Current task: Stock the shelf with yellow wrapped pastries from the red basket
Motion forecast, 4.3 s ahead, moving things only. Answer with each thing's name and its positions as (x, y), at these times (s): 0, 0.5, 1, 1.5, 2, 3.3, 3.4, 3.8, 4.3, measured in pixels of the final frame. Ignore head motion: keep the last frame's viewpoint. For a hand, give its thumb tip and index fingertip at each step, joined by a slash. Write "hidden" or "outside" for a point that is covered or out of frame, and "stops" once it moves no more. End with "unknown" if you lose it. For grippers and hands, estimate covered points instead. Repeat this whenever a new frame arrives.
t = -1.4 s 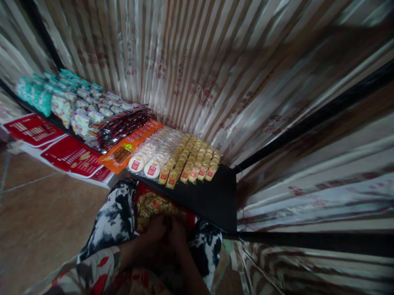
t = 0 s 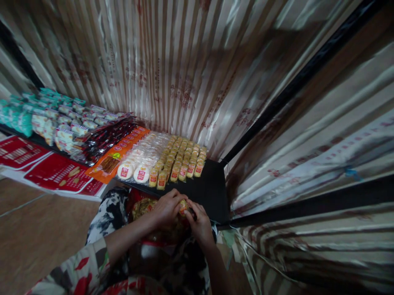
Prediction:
yellow wrapped pastry: (183, 206) (201, 184) (201, 173) stops
left hand: (180, 205)/(189, 198) (195, 196)/(199, 185) (197, 191)/(200, 179) (194, 188)/(197, 177) (196, 187)/(198, 176) (197, 189)/(201, 178) (197, 189)/(201, 178) (199, 189)/(201, 178) (202, 201)/(204, 198)
right hand: (187, 210)/(186, 200) (202, 187)/(203, 183) (203, 177)/(204, 175) (200, 175)/(202, 173) (199, 175)/(201, 174) (211, 154)/(205, 152) unknown

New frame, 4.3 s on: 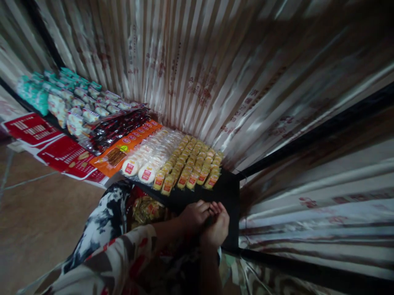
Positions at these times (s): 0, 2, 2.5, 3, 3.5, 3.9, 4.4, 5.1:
yellow wrapped pastry: hidden hidden hidden (180, 213) (215, 200) (215, 186) (210, 186) (210, 185)
left hand: (210, 219)/(213, 215) (152, 221)/(159, 221) unknown
right hand: (224, 214)/(219, 204) (164, 231)/(161, 214) unknown

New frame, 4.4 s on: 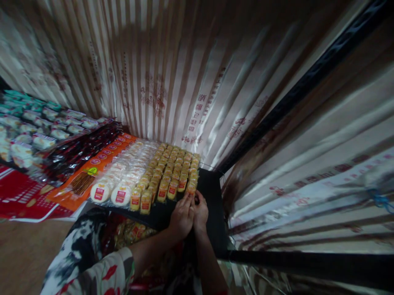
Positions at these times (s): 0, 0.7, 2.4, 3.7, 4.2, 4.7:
left hand: (190, 209)/(192, 197) (141, 256)/(149, 246) unknown
right hand: (193, 197)/(195, 191) (151, 251)/(149, 240) (148, 239)/(146, 232) (183, 206)/(186, 199) (184, 198)/(184, 196) (190, 199)/(191, 195)

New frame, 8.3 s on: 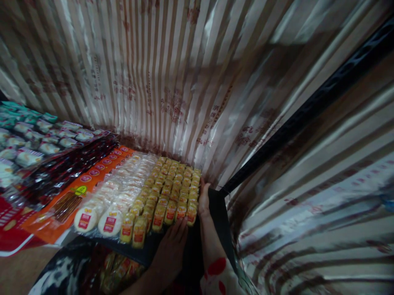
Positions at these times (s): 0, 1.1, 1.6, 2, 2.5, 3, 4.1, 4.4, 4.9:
yellow wrapped pastry: hidden hidden hidden hidden hidden (145, 274) (168, 222) (168, 220) (167, 224)
left hand: (177, 245)/(189, 227) (120, 288)/(128, 273) unknown
right hand: (209, 184)/(199, 177) (134, 284)/(128, 271) unknown

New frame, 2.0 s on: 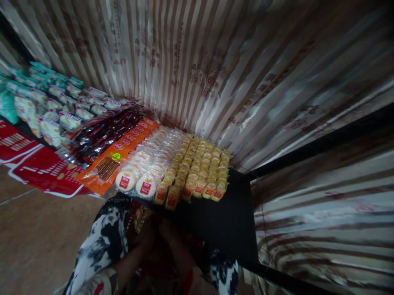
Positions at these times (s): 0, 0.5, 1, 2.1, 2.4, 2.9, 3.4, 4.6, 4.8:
yellow wrapped pastry: hidden hidden (180, 231) (198, 195) (198, 194) (197, 196) stops
yellow wrapped pastry: hidden hidden hidden hidden hidden hidden hidden (174, 236) (186, 236)

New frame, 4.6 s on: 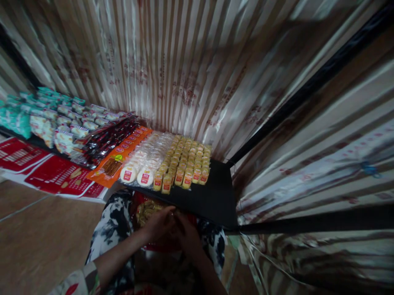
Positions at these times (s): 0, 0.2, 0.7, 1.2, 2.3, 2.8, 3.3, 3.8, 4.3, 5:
yellow wrapped pastry: (172, 214) (181, 209) (201, 184) (197, 181) (196, 182) (196, 182) (196, 182) (196, 182) (196, 182) hidden
yellow wrapped pastry: hidden hidden hidden hidden hidden hidden (172, 225) (183, 222) (200, 215) (208, 185)
left hand: (169, 222)/(174, 209) (181, 213)/(183, 200) (199, 202)/(203, 191) (197, 195)/(199, 187) (172, 221)/(178, 220) unknown
right hand: (175, 226)/(172, 215) (188, 217)/(186, 207) (203, 189)/(204, 183) (199, 186)/(201, 182) (193, 209)/(192, 203) (177, 231)/(173, 227) (181, 233)/(174, 223) (190, 227)/(192, 215) (201, 222)/(204, 210) (211, 190)/(212, 182)

